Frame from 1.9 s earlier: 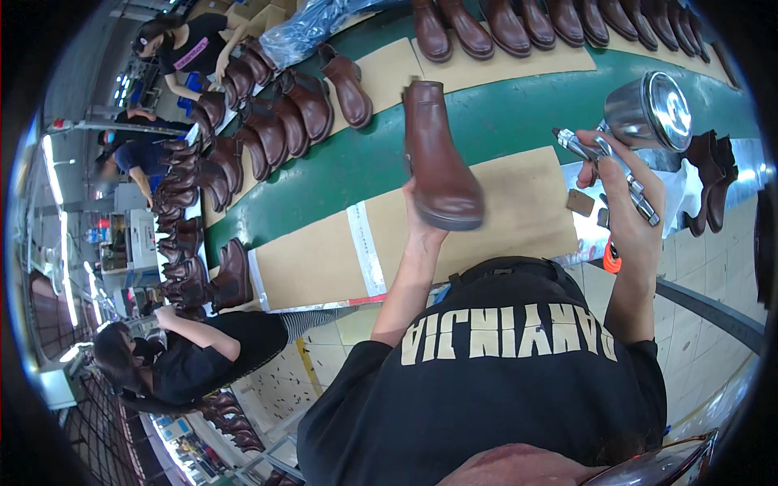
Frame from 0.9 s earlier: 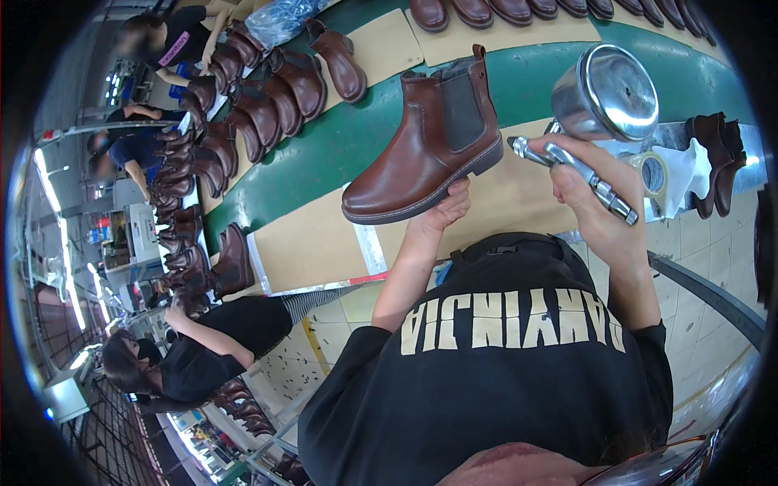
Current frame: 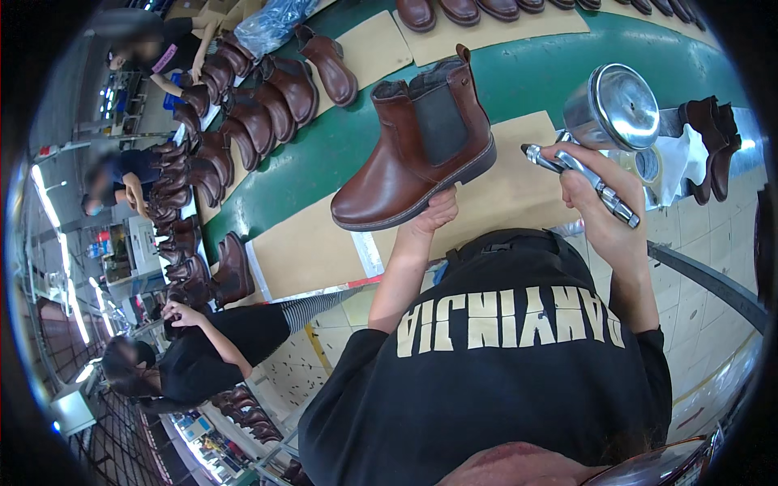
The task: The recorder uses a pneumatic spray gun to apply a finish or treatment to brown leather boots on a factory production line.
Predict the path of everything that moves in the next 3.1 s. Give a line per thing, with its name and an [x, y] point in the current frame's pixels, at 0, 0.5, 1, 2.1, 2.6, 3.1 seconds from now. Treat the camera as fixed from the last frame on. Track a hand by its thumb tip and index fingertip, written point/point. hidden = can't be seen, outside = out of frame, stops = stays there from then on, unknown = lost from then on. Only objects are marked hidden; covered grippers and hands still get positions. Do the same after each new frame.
brown leather ankle boot: [416, 153] [412, 158] [412, 161] [432, 157] [445, 152] [446, 154]
metal spray gun with cup: [592, 146] [615, 102] [597, 127] [590, 146] [595, 133] [598, 131]
left hand: [411, 164]/[451, 166] [412, 165]/[451, 169] [409, 163]/[441, 157] [419, 164]/[426, 144] [423, 169]/[410, 142] [417, 165]/[423, 145]
right hand: [561, 180]/[550, 156] [592, 122]/[575, 102] [576, 153]/[560, 132] [569, 173]/[554, 152] [571, 162]/[555, 138] [570, 159]/[556, 137]

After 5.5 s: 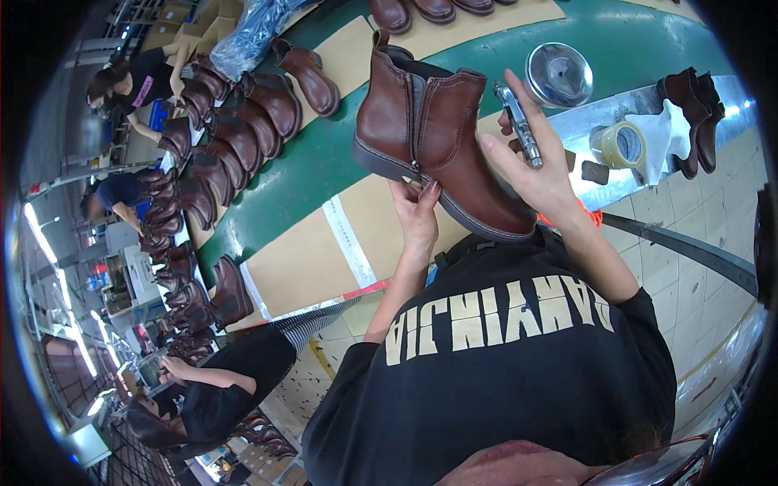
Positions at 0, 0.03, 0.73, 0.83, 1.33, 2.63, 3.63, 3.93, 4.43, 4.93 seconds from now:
brown leather ankle boot: [432, 140] [432, 140] [429, 126] [433, 129] [437, 128] [439, 124] [439, 125] [441, 124] [448, 122] [447, 119]
metal spray gun with cup: [540, 97] [541, 98] [545, 104] [546, 108] [549, 105] [549, 103] [552, 104] [554, 102] stops
left hand: [437, 183]/[394, 150] [437, 183]/[393, 151] [454, 177]/[404, 153] [458, 178]/[413, 152] [463, 177]/[430, 154] [464, 176]/[424, 150] [464, 176]/[423, 148] [466, 176]/[427, 149] [474, 175]/[433, 146] [473, 172]/[431, 144]
right hand: [495, 138]/[512, 78] [497, 138]/[512, 79] [500, 143]/[508, 95] [503, 143]/[508, 97] [509, 143]/[510, 93] [513, 135]/[511, 89] [512, 138]/[513, 92] [514, 134]/[515, 90] [517, 132]/[518, 86] [518, 129]/[518, 83]

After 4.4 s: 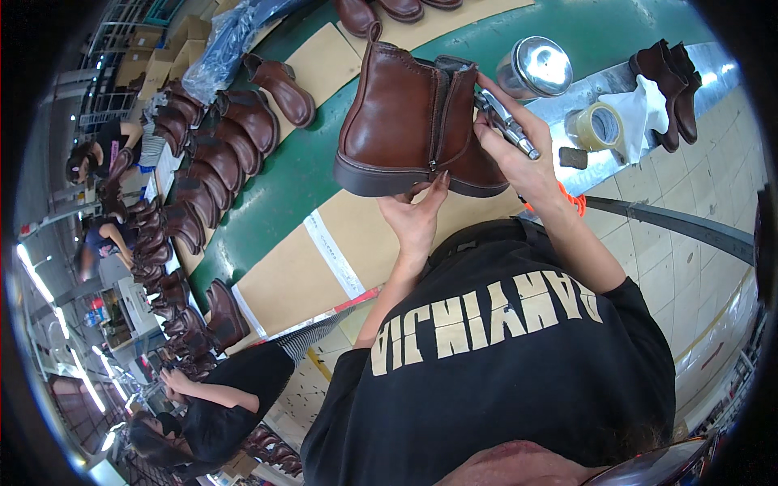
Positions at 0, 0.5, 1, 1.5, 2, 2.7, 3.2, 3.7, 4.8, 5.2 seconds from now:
brown leather ankle boot: [413, 128] [412, 125] [411, 125] [410, 126] [411, 126] [411, 124] [411, 124] [412, 122] [391, 150] [390, 149]
metal spray gun with cup: [520, 92] [520, 90] [520, 89] [519, 92] [521, 92] [518, 89] [520, 88] [520, 89] [534, 127] [538, 140]
left hand: [446, 178]/[401, 154] [444, 176]/[399, 152] [441, 176]/[398, 150] [438, 175]/[394, 152] [440, 175]/[398, 151] [444, 174]/[398, 150] [442, 174]/[397, 150] [444, 173]/[401, 149] [374, 176]/[373, 153] [374, 175]/[372, 153]
right hand: [483, 130]/[479, 83] [483, 127]/[479, 80] [484, 126]/[477, 82] [484, 130]/[475, 86] [481, 130]/[478, 83] [482, 126]/[476, 79] [484, 126]/[476, 81] [482, 125]/[478, 80] [521, 160]/[495, 137] [523, 187]/[499, 159]

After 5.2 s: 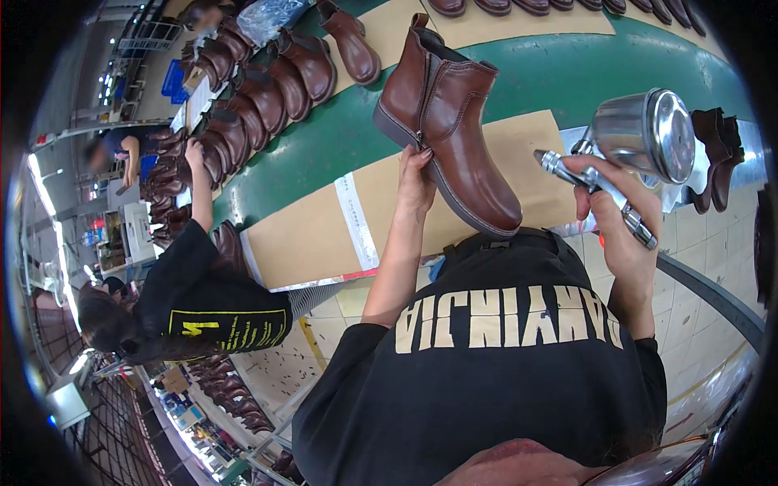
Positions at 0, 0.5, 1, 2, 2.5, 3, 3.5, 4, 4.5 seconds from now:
brown leather ankle boot: [447, 131] [447, 133] [448, 139] [434, 156] [421, 124] [399, 49] [393, 9] [403, 13] [403, 13]
metal spray gun with cup: [611, 165] [609, 169] [611, 166] [609, 153] [592, 132] [575, 106] [559, 95] [554, 98] [555, 105]
left hand: [426, 152]/[427, 130] [426, 154]/[427, 132] [421, 153]/[428, 132] [454, 165]/[452, 143] [400, 132]/[434, 123] [400, 67]/[417, 58] [434, 50]/[386, 47] [361, 91]/[360, 97] [374, 53]/[377, 63]
right hand: [589, 203]/[570, 171] [591, 201]/[571, 170] [590, 201]/[571, 169] [588, 178]/[569, 155] [582, 150]/[562, 134] [563, 118]/[549, 113] [548, 104]/[536, 108] [544, 105]/[532, 108] [544, 117]/[531, 117]

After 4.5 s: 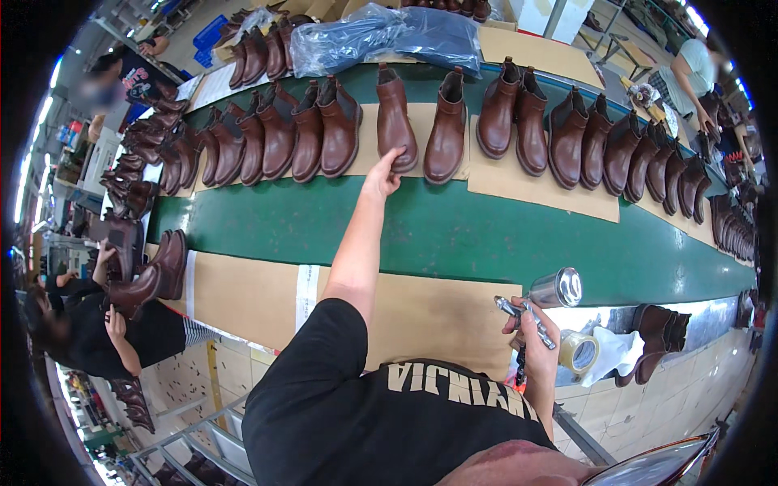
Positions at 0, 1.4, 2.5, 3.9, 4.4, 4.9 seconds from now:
brown leather ankle boot: [395, 122] [421, 290] [421, 294] stops
metal spray gun with cup: [539, 306] [569, 399] [522, 405] [543, 408] [535, 404] [547, 397]
left hand: [400, 148]/[396, 158] [441, 321]/[428, 284] [444, 319]/[437, 291] [430, 323]/[425, 295] stops
right hand: [524, 315]/[513, 305] [522, 422]/[521, 389] [477, 428]/[477, 401] [505, 427]/[504, 396] [495, 422]/[493, 399] [506, 411]/[509, 387]

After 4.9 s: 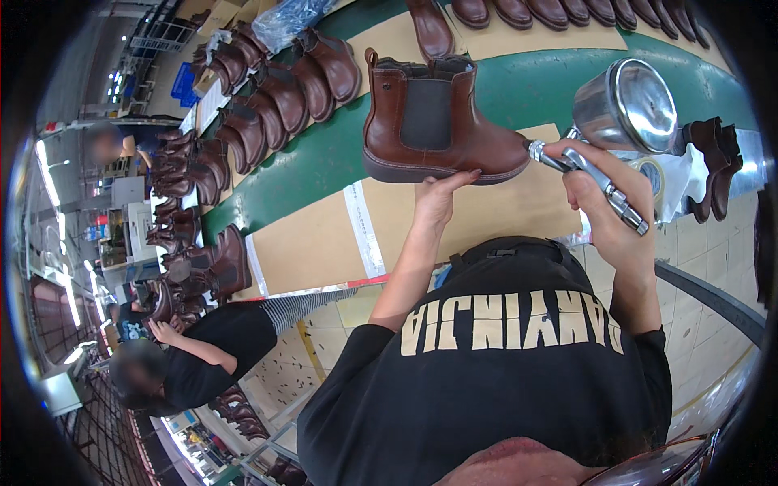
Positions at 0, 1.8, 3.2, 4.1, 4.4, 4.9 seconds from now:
brown leather ankle boot: [438, 129] [441, 153] [436, 153] stops
metal spray gun with cup: [602, 146] [615, 119] [594, 154] [610, 148] [595, 171] [612, 142]
left hand: [474, 177]/[459, 153] [436, 170]/[484, 171] [427, 168]/[472, 186] [428, 172]/[468, 196] [427, 170]/[466, 194] [420, 173]/[464, 202]
right hand: [568, 180]/[558, 153] [587, 142]/[572, 122] [560, 189]/[546, 162] [575, 177]/[564, 150] [561, 207]/[552, 180] [572, 176]/[561, 150]

